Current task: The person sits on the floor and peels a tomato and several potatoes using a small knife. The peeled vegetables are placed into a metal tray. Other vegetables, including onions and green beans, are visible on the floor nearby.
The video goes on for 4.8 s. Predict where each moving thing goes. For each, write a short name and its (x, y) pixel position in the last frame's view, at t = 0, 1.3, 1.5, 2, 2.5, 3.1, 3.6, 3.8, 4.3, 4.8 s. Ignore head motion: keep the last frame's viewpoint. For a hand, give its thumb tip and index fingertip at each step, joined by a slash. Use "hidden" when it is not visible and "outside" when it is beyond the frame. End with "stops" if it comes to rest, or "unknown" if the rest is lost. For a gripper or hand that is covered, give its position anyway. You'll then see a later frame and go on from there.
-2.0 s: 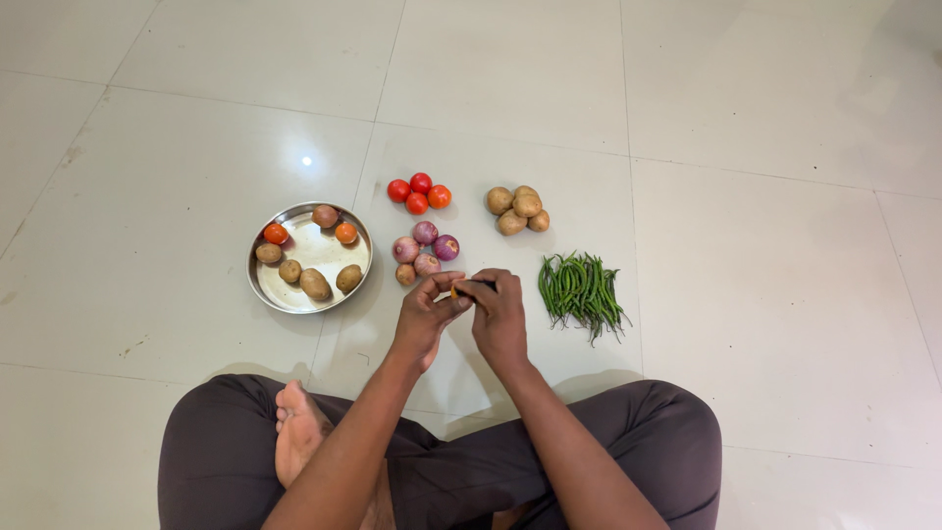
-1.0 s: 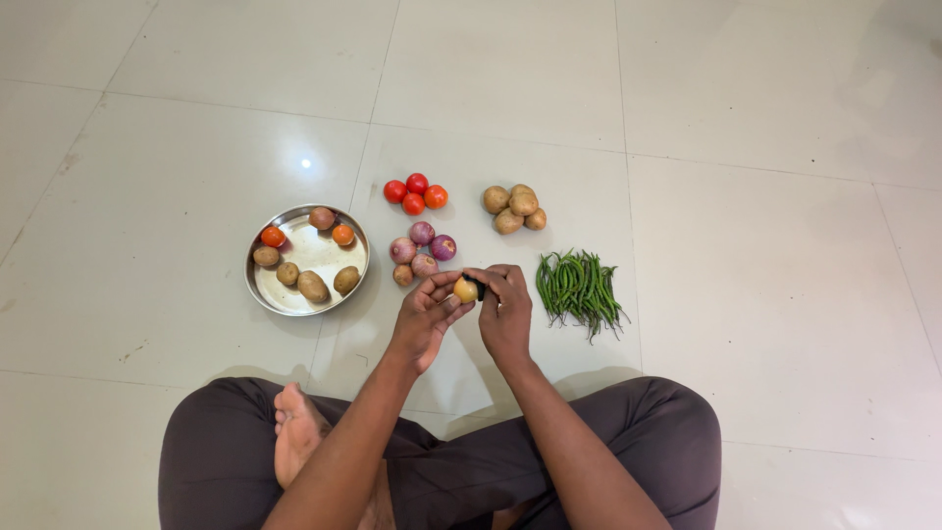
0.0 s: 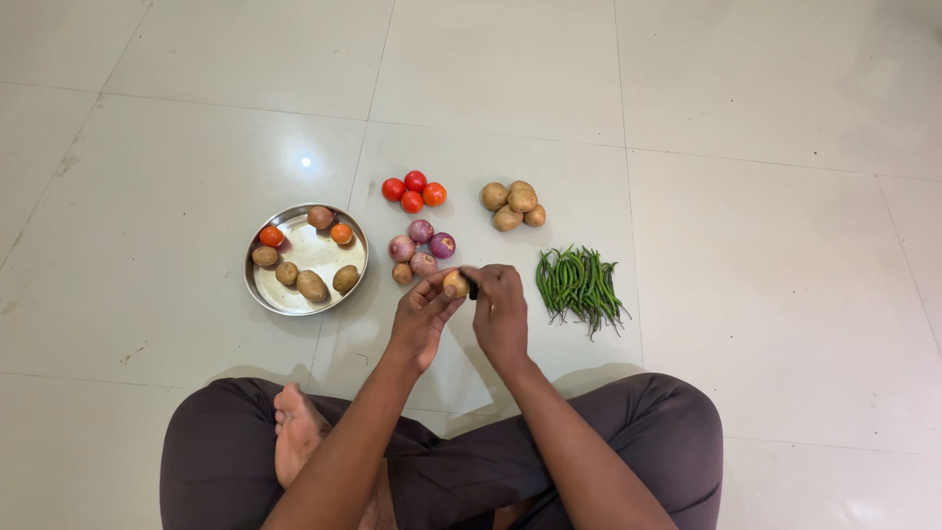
yellow-orange tomato: (456, 286) (459, 292) (462, 291) (449, 288) (452, 287) (449, 281) (440, 295) (441, 297) (438, 295) (457, 287)
left hand: (451, 288)/(455, 272) (456, 292)/(462, 273) (455, 294)/(461, 269) (434, 281)/(456, 271) (439, 282)/(444, 278) (439, 278)/(440, 272) (462, 288)/(459, 288) (467, 290)/(464, 292) (433, 272)/(447, 267) (449, 284)/(459, 270)

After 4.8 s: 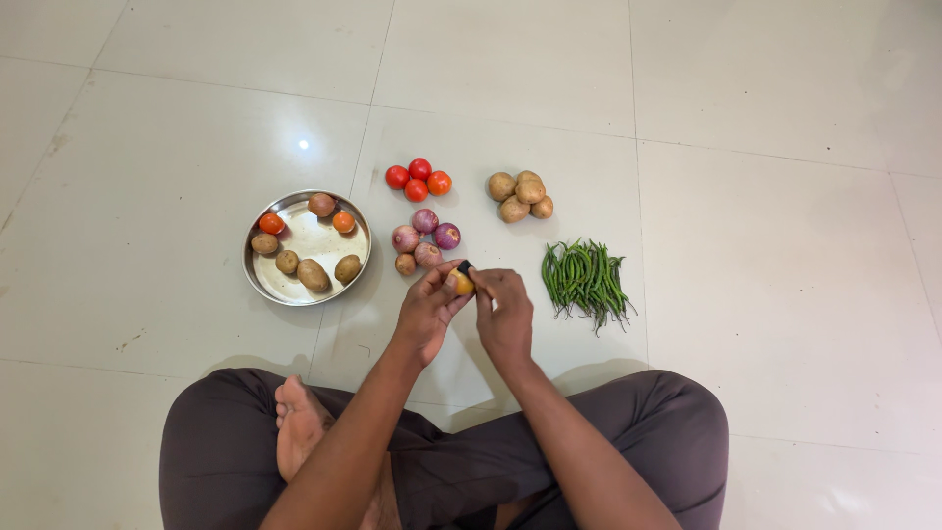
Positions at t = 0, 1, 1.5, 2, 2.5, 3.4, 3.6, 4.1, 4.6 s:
small black cloth: (468, 272) (462, 277) (460, 278) (483, 285) (468, 277) (484, 285) (467, 275) (483, 289) (477, 282)
left hand: (453, 278)/(463, 264) (465, 291)/(464, 264) (467, 292)/(465, 262) (471, 294)/(467, 264) (472, 298)/(463, 265) (463, 288)/(466, 265) (465, 290)/(464, 263) (468, 294)/(468, 266) (460, 289)/(461, 262)

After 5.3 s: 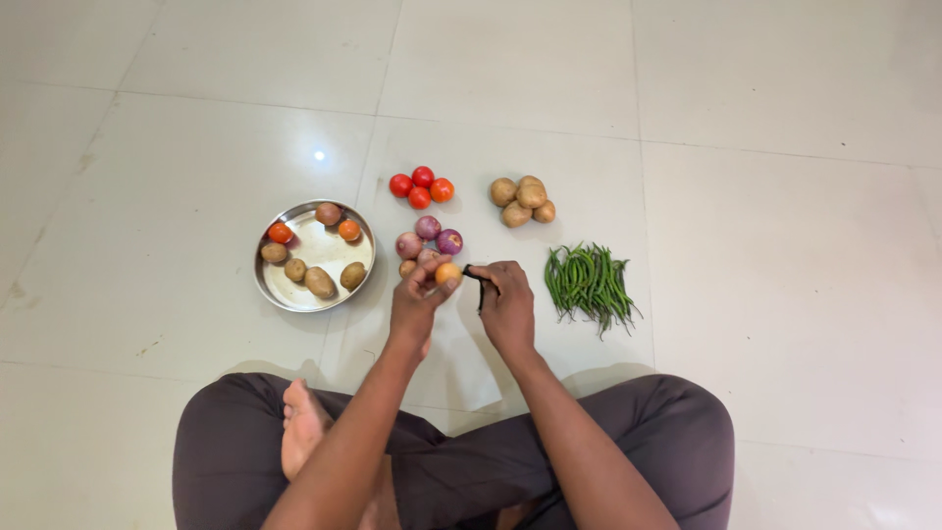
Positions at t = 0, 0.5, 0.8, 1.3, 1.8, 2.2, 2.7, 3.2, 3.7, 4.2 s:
yellow-orange tomato: (447, 274) (402, 202) (412, 199) (393, 203) stops
small black cloth: (478, 284) (474, 286) (478, 284) (480, 294) (476, 301) (472, 298) (485, 283) (479, 270) (486, 271) (457, 284)
brown oval potato: (353, 275) (353, 275) (353, 275) (353, 275) (353, 275) (332, 250) (422, 292) (426, 294) (445, 302) (449, 280)
left hand: (457, 284)/(449, 260) (403, 210)/(390, 192) (410, 205)/(400, 191) (301, 222)/(293, 215) (354, 257)/(345, 245) (352, 260)/(341, 235) (408, 280)/(418, 269) (451, 280)/(448, 291) (451, 288)/(460, 281) (448, 275)/(459, 261)
right hand: (487, 280)/(474, 268) (483, 287)/(467, 278) (485, 285)/(472, 277) (484, 290)/(470, 278) (480, 292)/(466, 282) (477, 291)/(465, 278) (489, 276)/(484, 262) (485, 269)/(487, 250) (488, 274)/(490, 265) (470, 299)/(459, 282)

